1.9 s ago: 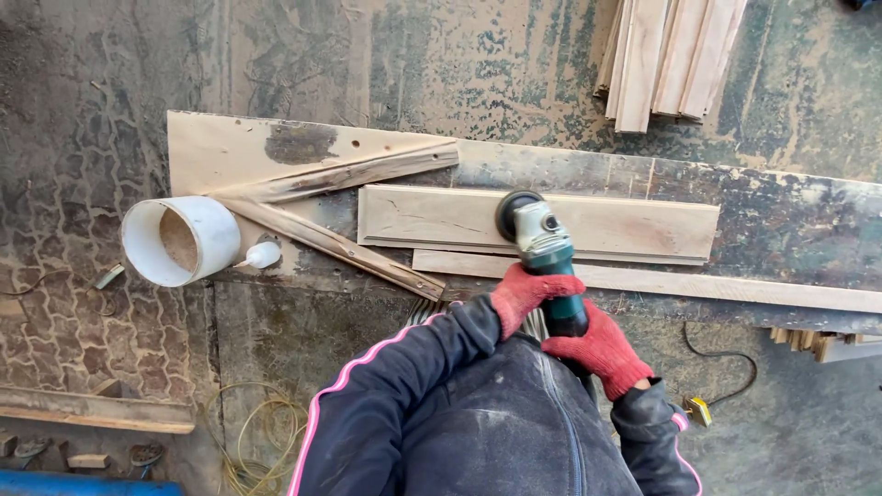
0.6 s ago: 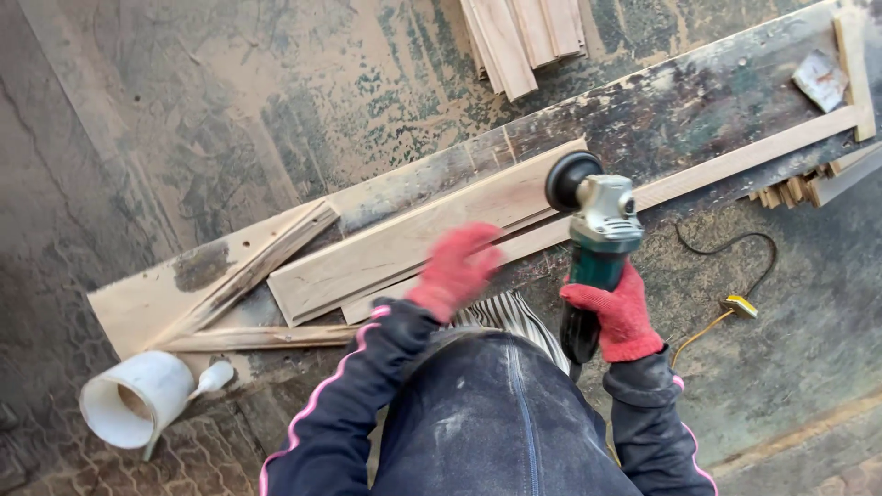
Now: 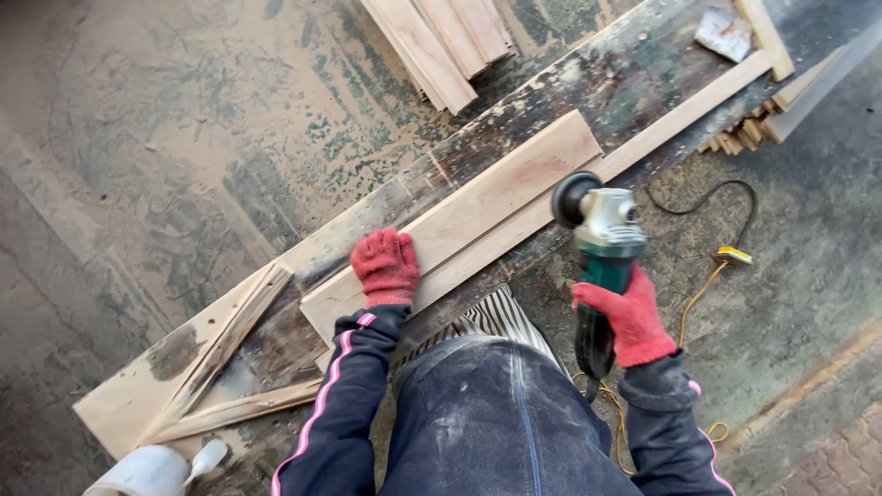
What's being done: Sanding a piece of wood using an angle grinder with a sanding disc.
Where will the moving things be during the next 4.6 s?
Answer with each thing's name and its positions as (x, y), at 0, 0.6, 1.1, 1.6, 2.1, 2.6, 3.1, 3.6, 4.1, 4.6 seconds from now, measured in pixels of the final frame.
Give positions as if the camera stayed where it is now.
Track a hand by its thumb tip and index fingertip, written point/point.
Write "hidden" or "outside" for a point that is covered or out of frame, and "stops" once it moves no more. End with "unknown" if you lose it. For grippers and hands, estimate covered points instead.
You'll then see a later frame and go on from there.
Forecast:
green angle grinder: (606, 254) (559, 234) (527, 236) (586, 200) (567, 208) (589, 190) (544, 213) (548, 221) (553, 212) (514, 235)
right hand: (569, 293)/(593, 264) (534, 274)/(564, 239) (503, 283)/(526, 246) (553, 236)/(578, 205) (535, 250)/(559, 217) (560, 230)/(581, 197) (516, 258)/(538, 224) (510, 264)/(536, 232) (517, 253)/(545, 226) (490, 278)/(510, 239)

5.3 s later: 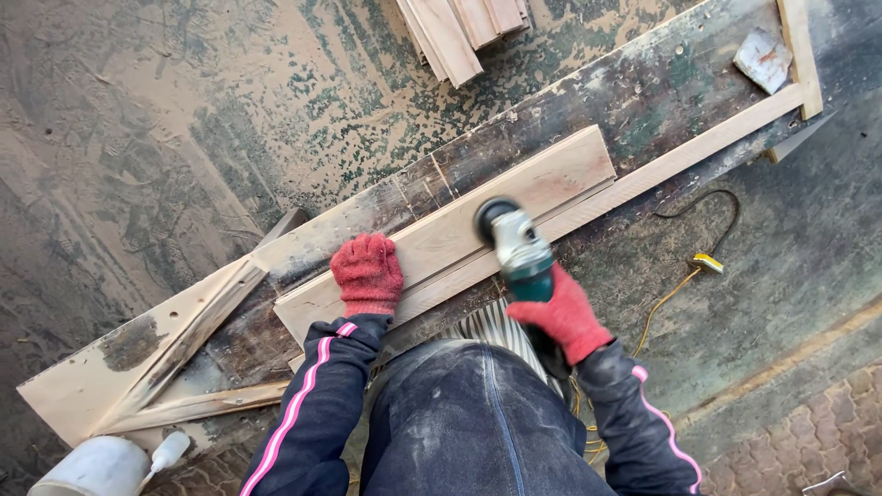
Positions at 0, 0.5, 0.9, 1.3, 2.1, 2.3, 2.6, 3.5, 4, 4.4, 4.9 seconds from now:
green angle grinder: (526, 269) (495, 286) (514, 250) (516, 245) (500, 254) (457, 291) (534, 245) (476, 293) (580, 228) (569, 230) (626, 200)
left hand: (393, 242)/(385, 243) (391, 244)/(384, 241) (387, 244)/(381, 238) (381, 246)/(377, 237) (383, 249)/(378, 235) (382, 249)/(376, 236) (388, 247)/(381, 242) (384, 256)/(375, 226) (403, 252)/(385, 237) stops
right hand: (499, 313)/(523, 273) (478, 333)/(498, 280) (484, 302)/(511, 258) (482, 291)/(511, 252) (471, 307)/(496, 265) (449, 336)/(464, 276) (499, 294)/(524, 255) (462, 341)/(481, 284) (548, 267)/(571, 230) (536, 278)/(560, 236) (591, 238)/(615, 209)

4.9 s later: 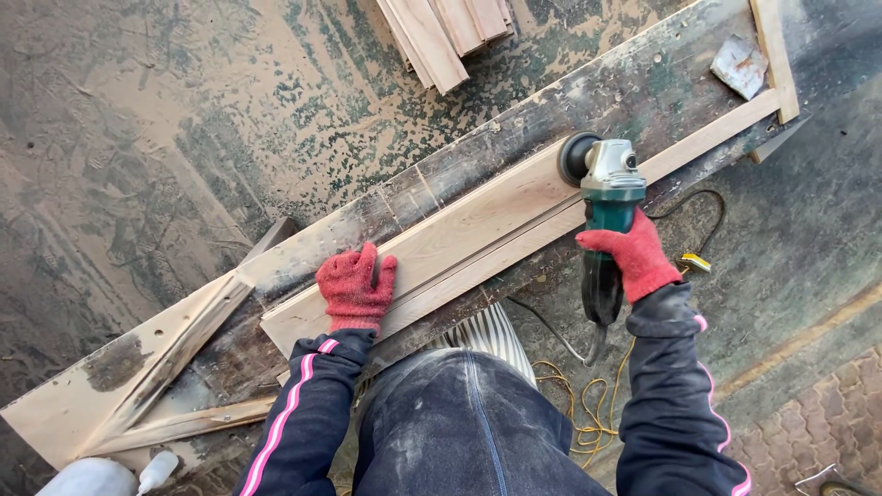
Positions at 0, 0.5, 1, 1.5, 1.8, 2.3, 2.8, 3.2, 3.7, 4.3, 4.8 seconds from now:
green angle grinder: (609, 203) (525, 256) (617, 215) (611, 190) (528, 235) (565, 212) (498, 262) (585, 235) (500, 275) (586, 194) (549, 238)
right hand: (576, 242)/(598, 212) (500, 303)/(521, 260) (583, 251)/(607, 220) (579, 226)/(602, 196) (500, 286)/(523, 242) (537, 259)/(557, 219) (474, 309)/(494, 261) (551, 276)/(572, 243) (484, 320)/(504, 268) (559, 233)/(579, 200) (516, 288)/(542, 245)

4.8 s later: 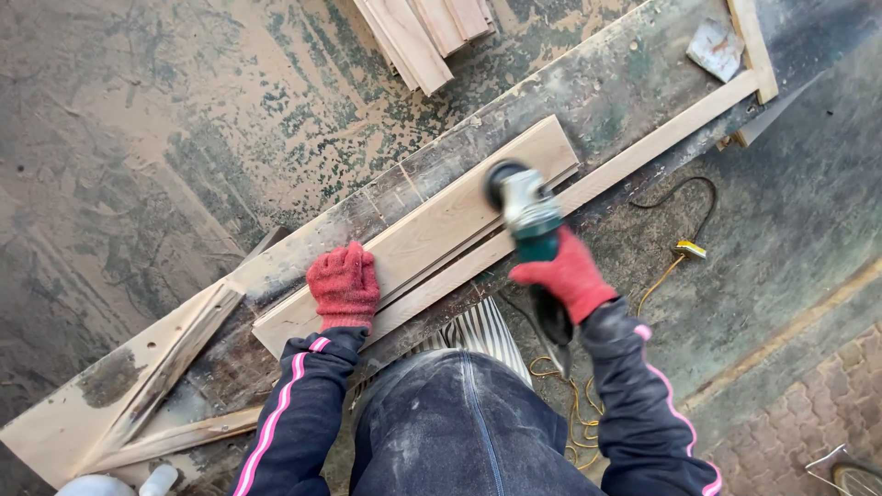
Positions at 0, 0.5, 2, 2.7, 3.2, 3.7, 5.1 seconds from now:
green angle grinder: (535, 231) (553, 217) (473, 293) (465, 287) (551, 231) (481, 271) (474, 263)
right hand: (504, 282)/(528, 239) (520, 261)/(542, 224) (455, 338)/(476, 286) (451, 332)/(470, 283) (515, 270)/(541, 234) (454, 319)/(477, 275) (454, 312)/(474, 269)

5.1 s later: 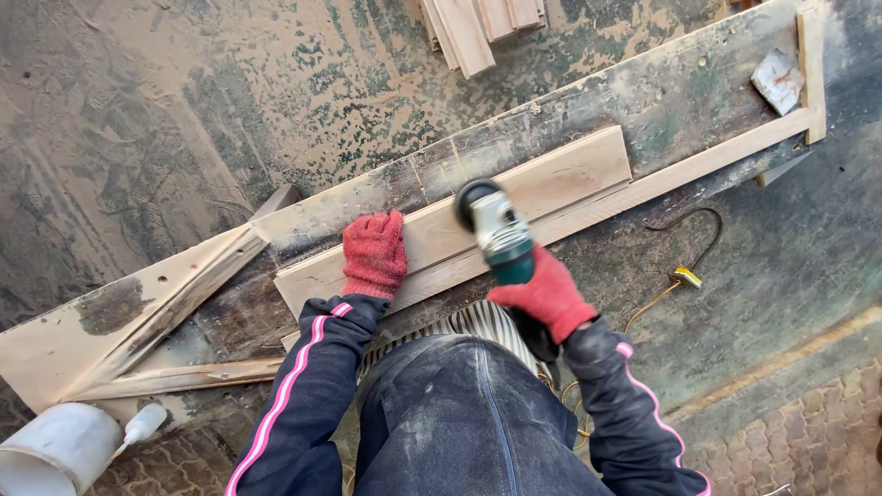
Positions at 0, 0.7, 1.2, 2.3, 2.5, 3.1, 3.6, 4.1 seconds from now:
green angle grinder: (509, 255) (646, 198) (541, 255) (650, 200) (649, 235) (605, 211) (556, 244) (586, 210)
wide grooved wooden plank: (456, 225) (455, 225) (456, 227) (454, 226) (450, 227) (446, 229) (437, 227) (437, 230)
left hand: (400, 233)/(400, 210) (400, 237)/(402, 212) (410, 235)/(402, 214) (424, 229)/(397, 219) (423, 230)/(395, 222) (411, 226)/(392, 223) (402, 222)/(393, 214) (403, 224)/(392, 217)
right hand: (482, 301)/(505, 261) (610, 230)/(631, 205) (505, 297)/(533, 261) (615, 238)/(638, 206) (617, 272)/(635, 242) (568, 258)/(591, 220) (535, 290)/(550, 248) (550, 256)/(574, 221)

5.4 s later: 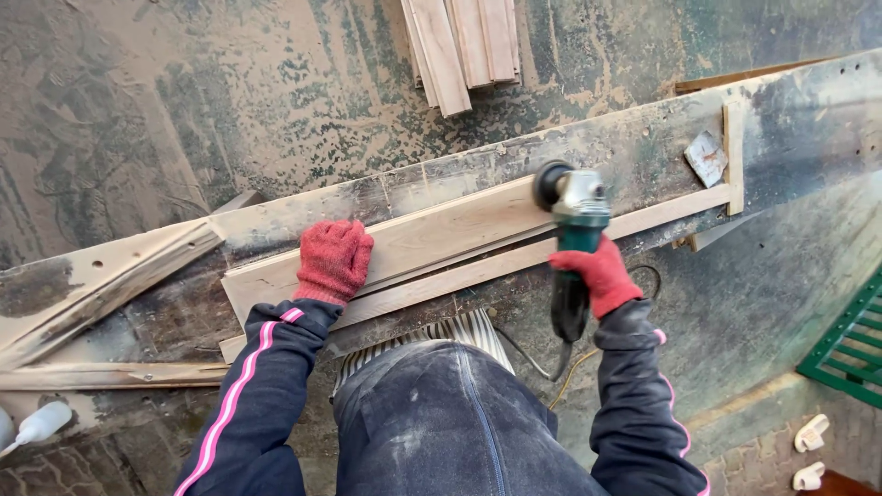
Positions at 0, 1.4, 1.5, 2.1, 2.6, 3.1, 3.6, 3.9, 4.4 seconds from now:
green angle grinder: (579, 230) (684, 385) (666, 375) (448, 273) (482, 262) (547, 254) (459, 298) (581, 266) (452, 308)
wide grooved wooden plank: (398, 248) (416, 241) (411, 241) (413, 242) (426, 248) (426, 247) (431, 245) (429, 249) (437, 248)
left hand: (373, 237)/(363, 224) (333, 239)/(321, 225) (332, 243)/(321, 227) (335, 236)/(319, 238) (340, 239)/(329, 242) (340, 238)/(330, 248) (344, 238)/(334, 249) stops
right hand: (547, 262)/(564, 238) (658, 413)/(655, 365) (640, 401)/(638, 358) (442, 318)/(459, 269) (455, 301)/(474, 263) (511, 286)/(533, 260) (438, 341)/(457, 295) (545, 295)/(564, 272) (427, 353)/(447, 305)

